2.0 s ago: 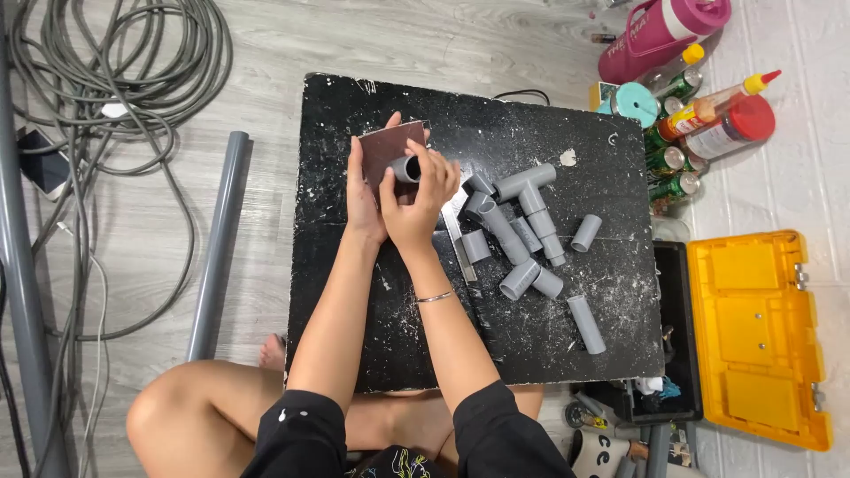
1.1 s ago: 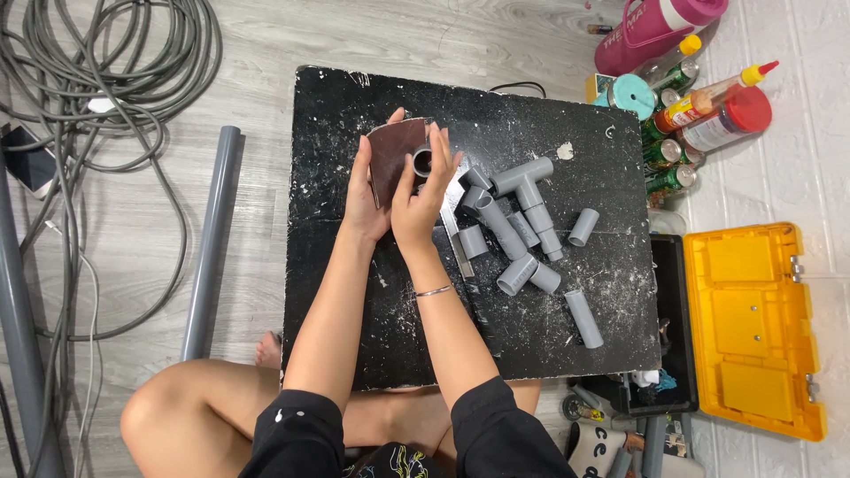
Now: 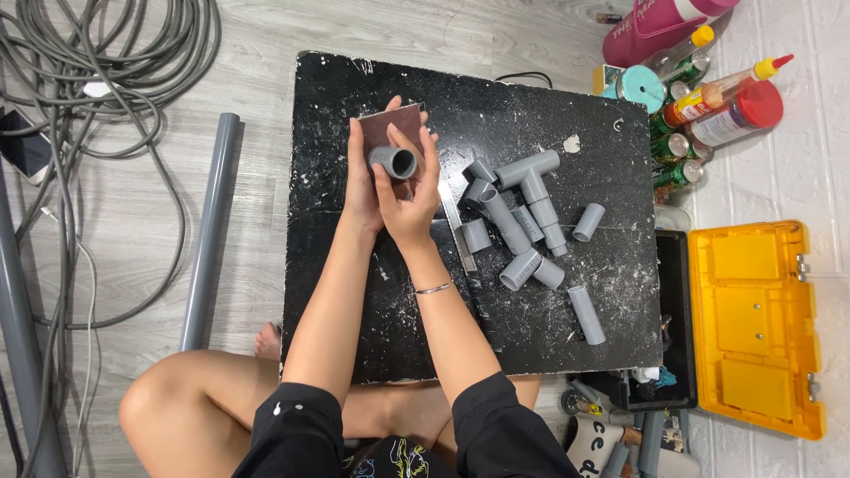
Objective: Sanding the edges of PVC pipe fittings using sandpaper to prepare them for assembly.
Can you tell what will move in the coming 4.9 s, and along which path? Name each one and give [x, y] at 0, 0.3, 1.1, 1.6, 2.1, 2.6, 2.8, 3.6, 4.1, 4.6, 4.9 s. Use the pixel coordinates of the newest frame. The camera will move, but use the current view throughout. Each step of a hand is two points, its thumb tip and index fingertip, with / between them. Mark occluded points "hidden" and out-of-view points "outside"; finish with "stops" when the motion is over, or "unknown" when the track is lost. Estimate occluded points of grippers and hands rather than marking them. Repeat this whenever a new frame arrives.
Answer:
reddish-brown sandpaper square: [389, 138] [395, 140] [387, 132] [382, 196] [384, 227] [385, 234] [383, 228] [416, 211] [434, 235] [414, 229] [400, 213]
short grey PVC pipe fitting: [393, 162] [405, 155] [396, 153] [389, 232] [408, 245] [409, 236] [408, 231] [440, 221] [456, 242] [440, 237] [425, 223]
left hand: [350, 127]/[389, 98] [349, 128]/[390, 101] [360, 117]/[394, 106] [364, 160]/[395, 165] [387, 211]/[405, 207] [365, 216]/[385, 207] [364, 210]/[384, 201] [398, 207]/[399, 184] [309, 322]/[333, 298] [99, 418]/[125, 406] [15, 475]/outside
right hand: [379, 162]/[423, 127] [396, 156]/[429, 134] [396, 158]/[414, 142] [374, 238]/[386, 209] [393, 250]/[408, 225] [395, 240]/[411, 222] [394, 237]/[409, 221] [427, 221]/[443, 208] [448, 240]/[456, 236] [427, 241]/[438, 233] [414, 228]/[426, 223]

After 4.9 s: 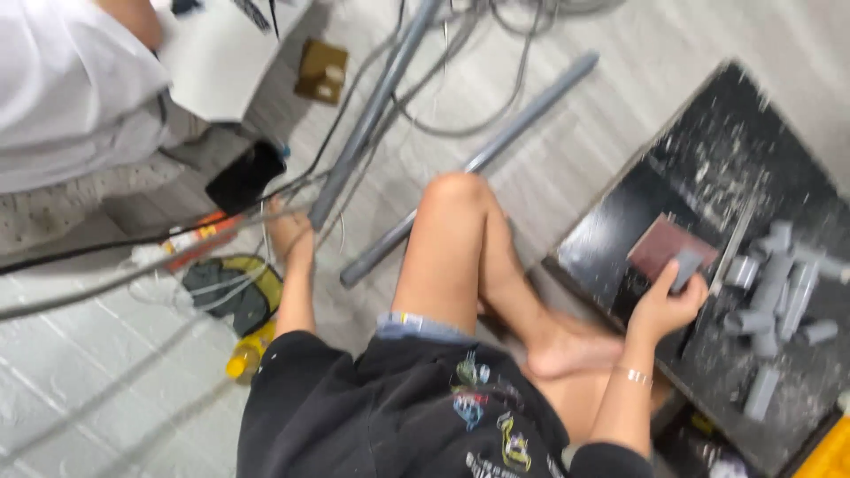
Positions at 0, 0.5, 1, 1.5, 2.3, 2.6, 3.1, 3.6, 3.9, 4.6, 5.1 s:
reddish-brown sandpaper square: [669, 250] [660, 250] [673, 240] [675, 240] [679, 249] [669, 252] [659, 249] [658, 250] [653, 258] [639, 259] [645, 254]
short grey PVC pipe fitting: [684, 270] [674, 268] [688, 256] [692, 257] [694, 265] [686, 268] [688, 268] [668, 271] [656, 272] stops
left hand: [295, 214]/[278, 196] [298, 147]/[284, 139] [325, 218]/[287, 208] [461, 240]/[461, 208] [489, 238]/[486, 201] [545, 254]/[559, 220] [630, 266]/[647, 231] [628, 272]/[645, 234] [618, 280]/[638, 243] [619, 283]/[632, 253] [622, 278]/[636, 249]
right hand: [675, 266]/[681, 270] [663, 263]/[674, 270] [679, 251]/[690, 256] [683, 258]/[691, 255] [683, 265]/[694, 266] [674, 261]/[691, 265] [674, 261]/[697, 266] [652, 257]/[680, 255] [640, 260]/[660, 256] [637, 273]/[663, 262] [644, 270]/[662, 261]

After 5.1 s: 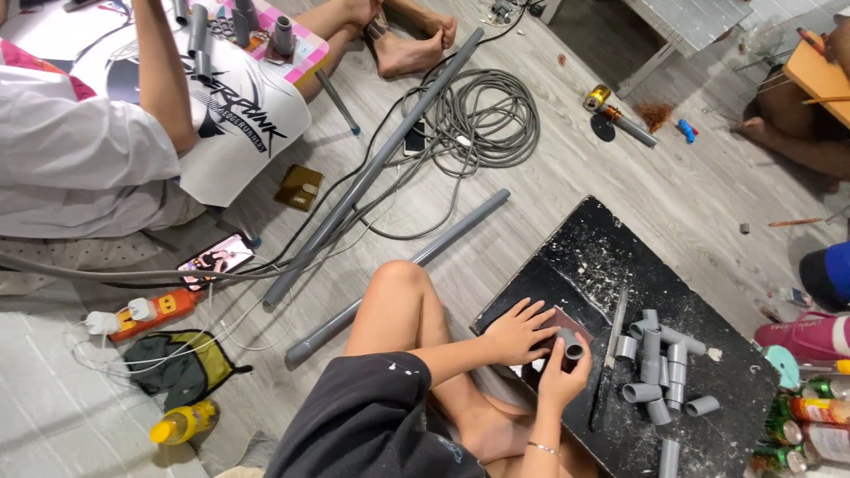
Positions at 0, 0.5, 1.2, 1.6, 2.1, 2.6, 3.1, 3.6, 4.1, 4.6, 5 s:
reddish-brown sandpaper square: [563, 331] [568, 325] [574, 320] [571, 319] [575, 312] [576, 310] [577, 318] stops
short grey PVC pipe fitting: [571, 347] [570, 339] [573, 331] [566, 327] [569, 322] [568, 320] [573, 331] [565, 335] [567, 333] [565, 328] [561, 325]
left hand: [545, 353]/[555, 327] [544, 346]/[553, 320] [538, 336]/[557, 302] [533, 331]/[544, 293] [540, 313]/[546, 286] [546, 316]/[554, 295] [552, 324]/[562, 305] [551, 328]/[559, 311] [551, 326]/[564, 308] [549, 320]/[560, 304] [546, 316]/[558, 300]
right hand: [560, 343]/[575, 336] [562, 337]/[574, 331] [558, 326]/[582, 319] [552, 322]/[577, 314] [555, 320]/[577, 309] [552, 319]/[574, 308] [557, 328]/[582, 321] [554, 331]/[575, 325] [554, 328]/[577, 323] [553, 325]/[576, 321] [550, 323]/[574, 316]

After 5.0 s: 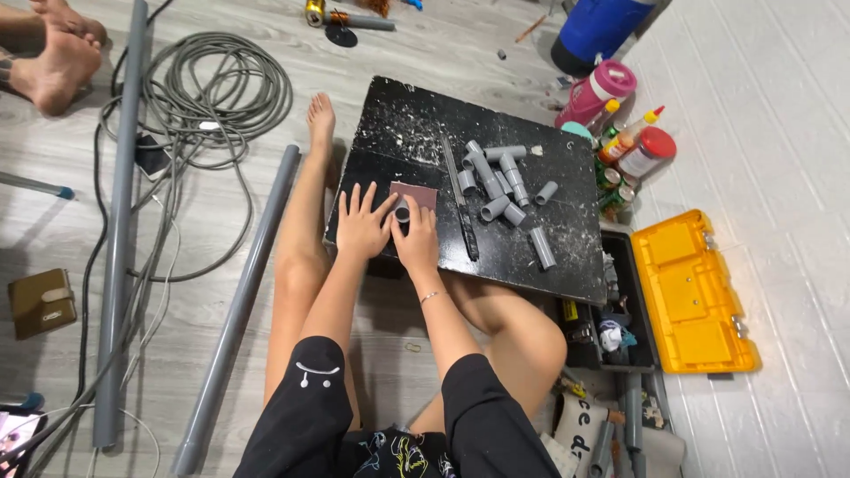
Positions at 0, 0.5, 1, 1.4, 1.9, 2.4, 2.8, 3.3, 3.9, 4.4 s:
reddish-brown sandpaper square: [413, 202] [413, 201] [412, 202] [411, 203] [411, 203] [412, 221] [417, 232] [415, 237] [415, 237] [422, 242]
short grey PVC pipe fitting: [402, 211] [405, 206] [408, 206] [419, 194] [419, 199] [420, 217] [426, 230] [425, 234] [428, 238] [432, 241]
small scuffed black table: [470, 183] [470, 183] [470, 183] [470, 183] [474, 185] [470, 195] stops
left hand: [392, 216]/[394, 198] [391, 214]/[393, 197] [390, 216]/[384, 194] [368, 199]/[356, 169] [353, 194]/[336, 184] [350, 226]/[335, 213] [361, 248]/[339, 234] [160, 216]/[88, 202] [339, 227]/[329, 202] [418, 261]/[411, 233]
right hand: [393, 217]/[405, 196] [396, 215]/[405, 192] [396, 216]/[407, 192] [400, 213]/[418, 186] [399, 218]/[420, 191] [403, 237]/[420, 206] [413, 255]/[426, 223] [423, 256]/[427, 225] [427, 263]/[431, 233] [426, 262]/[433, 232]

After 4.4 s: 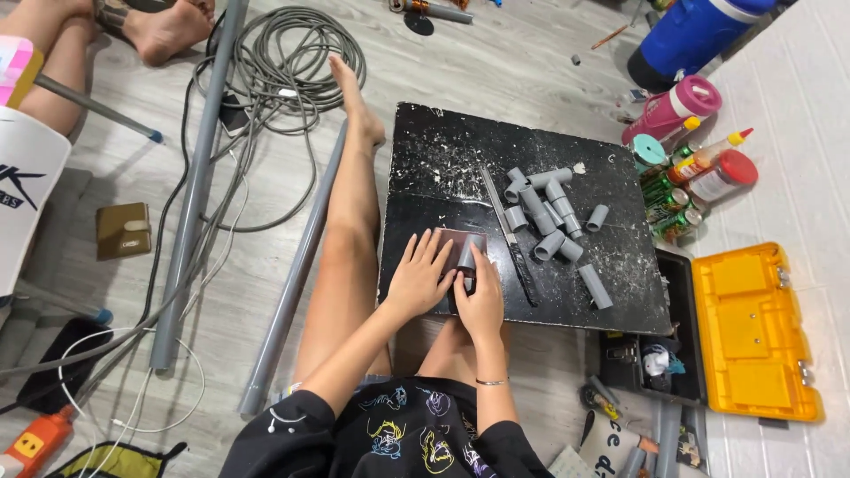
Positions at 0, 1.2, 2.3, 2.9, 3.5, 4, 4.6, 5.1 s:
reddish-brown sandpaper square: [460, 254] [463, 258] [461, 256] [459, 261] [458, 266] [459, 261] [458, 265] [464, 270]
short grey PVC pipe fitting: [470, 255] [470, 268] [471, 266] [483, 266] [469, 271] [468, 272] [471, 269] [453, 276]
left hand: [453, 274]/[449, 243] [445, 290]/[451, 258] [422, 249]/[435, 225] [449, 284]/[452, 256] [444, 294]/[439, 252] [363, 299]/[342, 272] [451, 301]/[445, 250] [444, 303]/[442, 244]
right hand: [461, 275]/[473, 246] [458, 275]/[468, 256] [460, 271]/[470, 252] [470, 274]/[483, 254] [457, 278]/[470, 256] [456, 281]/[466, 259] [461, 277]/[476, 258] [450, 284]/[454, 266]

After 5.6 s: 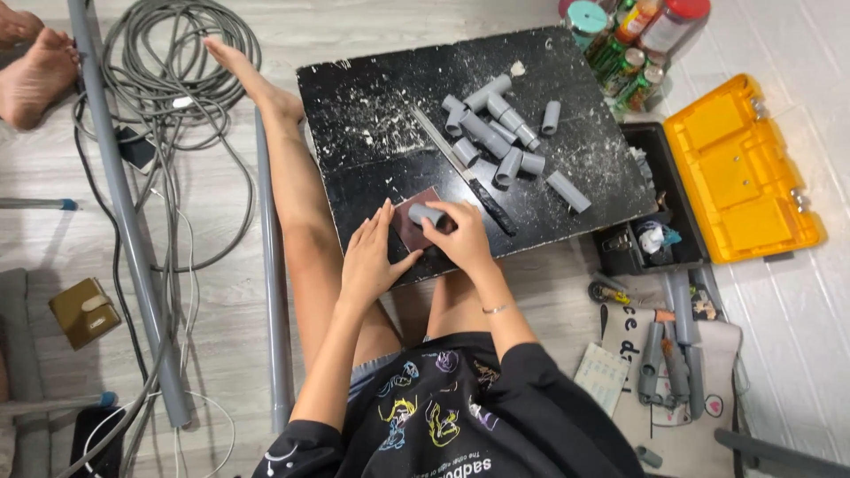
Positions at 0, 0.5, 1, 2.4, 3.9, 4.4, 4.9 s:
short grey PVC pipe fitting: [426, 216] [430, 217] [457, 205] [432, 218] [409, 233] [410, 238] [416, 235]
left hand: [421, 255]/[386, 199] [423, 252]/[400, 208] [420, 253]/[406, 218] [418, 258]/[384, 208] [411, 263]/[390, 212] stops
right hand: [423, 222]/[428, 204] [420, 218]/[425, 210] [441, 202]/[448, 193] [418, 219]/[421, 205] [399, 246]/[398, 217] [396, 245]/[396, 223] [404, 239]/[401, 220]

